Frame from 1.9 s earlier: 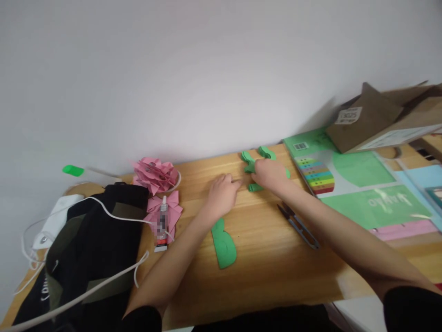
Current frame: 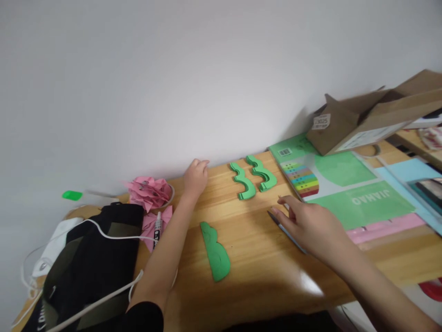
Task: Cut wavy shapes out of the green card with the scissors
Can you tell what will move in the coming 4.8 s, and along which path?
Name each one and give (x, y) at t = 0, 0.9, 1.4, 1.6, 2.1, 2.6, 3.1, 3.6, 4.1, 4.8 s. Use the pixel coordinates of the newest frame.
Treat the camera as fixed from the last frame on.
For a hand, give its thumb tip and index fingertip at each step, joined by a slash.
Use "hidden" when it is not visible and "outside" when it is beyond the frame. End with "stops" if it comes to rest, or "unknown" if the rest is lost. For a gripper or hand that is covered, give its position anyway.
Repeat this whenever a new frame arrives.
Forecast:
green wavy card with drawn lines: (215, 252) (234, 310) (240, 317) (235, 298) (245, 271) (245, 261) (239, 255) (239, 254) (241, 254) (236, 255)
left hand: (204, 169)/(209, 165) (211, 273)/(210, 267) (190, 285)/(197, 269) (200, 292)/(209, 269) (216, 264)/(227, 258) (228, 258)/(232, 254) (226, 257)/(228, 254) (223, 259)/(224, 262) (224, 260)/(222, 262) (223, 254)/(222, 259)
right hand: (276, 209)/(280, 207) (257, 320)/outside (265, 318)/outside (266, 293)/(267, 297) (268, 256)/(260, 250) (257, 256)/(254, 247) (258, 248)/(254, 249) stops

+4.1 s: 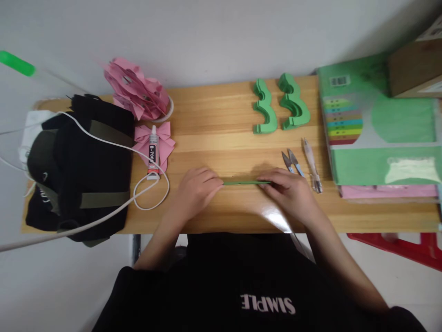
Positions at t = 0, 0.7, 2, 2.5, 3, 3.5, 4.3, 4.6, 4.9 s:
green wavy card with drawn lines: (244, 183) (241, 182) (261, 129) (263, 130) (269, 128) (276, 119) (266, 123) (266, 123) (264, 125)
left hand: (223, 185)/(220, 187) (223, 180)/(220, 184) (209, 138)/(205, 133) (206, 140)/(201, 135) (209, 142)/(205, 137) (220, 158)/(207, 121) (226, 157)/(214, 118) (224, 160)/(212, 119) (224, 161)/(209, 126)
right hand: (262, 183)/(255, 182) (262, 182)/(255, 183) (309, 126)/(310, 147) (309, 130)/(313, 143) (327, 130)/(327, 137) (346, 118)/(345, 122) (316, 123)/(318, 129) stops

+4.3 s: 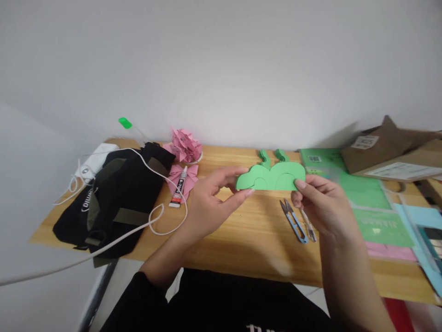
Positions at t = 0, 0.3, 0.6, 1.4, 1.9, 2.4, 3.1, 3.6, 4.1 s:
green wavy card with drawn lines: (271, 178) (271, 178) (270, 179) (261, 191) (259, 187) (265, 168) (261, 162) (272, 167) (263, 164)
left hand: (251, 191)/(246, 172) (249, 193)/(245, 172) (249, 194)/(243, 175) (260, 202)/(258, 204) (259, 197)/(256, 201) (248, 170)/(247, 182) (261, 158)/(247, 191) (272, 167)/(258, 193) (266, 163)/(258, 194)
right hand: (296, 182)/(299, 186) (295, 182)/(299, 185) (295, 183)/(300, 186) (281, 192)/(286, 200) (285, 187)/(286, 194) (294, 173)/(299, 185) (317, 186)/(285, 200) (311, 181)/(287, 204) (307, 178)/(285, 198)

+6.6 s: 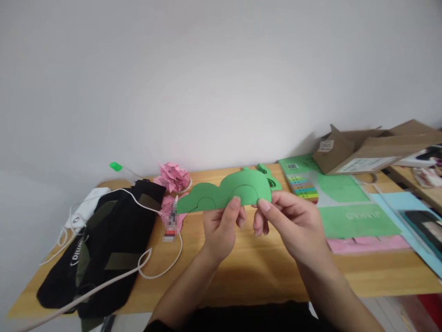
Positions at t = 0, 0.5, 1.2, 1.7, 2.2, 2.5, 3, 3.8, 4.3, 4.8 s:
green wavy card with drawn lines: (225, 192) (233, 195) (238, 188) (237, 185) (237, 186) (237, 186) (236, 187) (226, 185) (228, 179) (201, 166)
blue-handled snip scissors: (274, 230) (274, 230) (274, 230) (274, 230) (274, 230) (274, 230) (274, 230) (274, 230) (285, 226) hidden
left hand: (234, 197)/(241, 223) (234, 200)/(239, 222) (240, 191)/(243, 213) (253, 190)/(253, 211) (253, 190)/(255, 215) (251, 191)/(253, 217) (250, 191)/(251, 218) (242, 187)/(240, 212) (243, 179)/(239, 207) (219, 159)/(227, 188)
right hand: (258, 202)/(262, 222) (264, 202)/(268, 221) (266, 197)/(270, 214) (263, 196)/(270, 212) (263, 195)/(269, 210) (263, 195)/(267, 211) (263, 196)/(269, 210) (284, 217)/(289, 219) (294, 235)/(288, 231) (272, 204)/(254, 210)

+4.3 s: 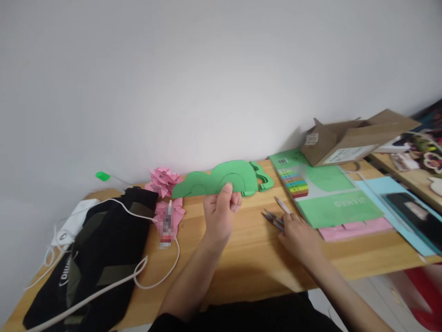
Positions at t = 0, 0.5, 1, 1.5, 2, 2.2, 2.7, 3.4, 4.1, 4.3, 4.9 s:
green wavy card with drawn lines: (217, 180) (188, 170) (180, 178) (186, 172) (192, 172) (192, 172) (193, 172) (194, 173) (194, 172) stops
blue-handled snip scissors: (276, 221) hidden hidden hidden (174, 180) (174, 180) (166, 179) (153, 177) hidden hidden hidden
left hand: (231, 179)/(231, 207) (205, 161)/(216, 190) (193, 168)/(217, 188) (202, 164)/(217, 194) (208, 162)/(219, 195) (208, 161)/(220, 194) (209, 162)/(219, 194) (211, 163)/(222, 194) (209, 164)/(223, 193) (208, 165)/(222, 194) (208, 165)/(220, 196)
right hand: (289, 228)/(282, 225) (262, 201)/(246, 209) (217, 197)/(220, 208) (231, 180)/(237, 204) (236, 175)/(237, 202) (236, 175)/(237, 201) (235, 175)/(237, 201) (235, 176)/(242, 205) (237, 179)/(244, 205) (239, 181)/(245, 206) (241, 182)/(247, 205)

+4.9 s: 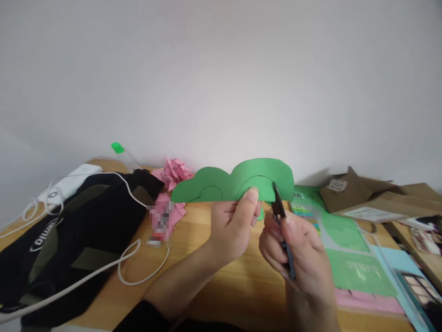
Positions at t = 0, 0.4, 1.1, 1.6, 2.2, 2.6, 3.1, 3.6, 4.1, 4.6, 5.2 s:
green wavy card with drawn lines: (233, 183) (234, 181) (237, 181) (239, 178) (241, 178) (243, 178) (241, 180) (242, 180) (244, 180) (244, 182) (256, 191)
blue-handled snip scissors: (284, 230) (285, 230) (287, 229) (291, 231) (293, 231) (296, 233) (296, 236) (293, 233) (294, 235) (296, 239) (320, 213)
left hand: (254, 186)/(253, 224) (254, 185)/(251, 221) (258, 186)/(251, 223) (262, 187)/(247, 223) (262, 189)/(239, 221) (262, 191)/(235, 220) (258, 194)/(231, 218) (257, 196)/(229, 220) (256, 197)/(229, 221) (258, 201)/(227, 222) (265, 209)/(236, 226)
right hand: (284, 217)/(279, 245) (286, 217)/(282, 245) (287, 215)/(284, 244) (292, 218)/(289, 248) (294, 219)/(294, 247) (295, 220)/(300, 251) (297, 224)/(303, 253) (294, 221)/(302, 249) (293, 221)/(304, 250) (293, 224)/(305, 253) (322, 216)/(303, 215)

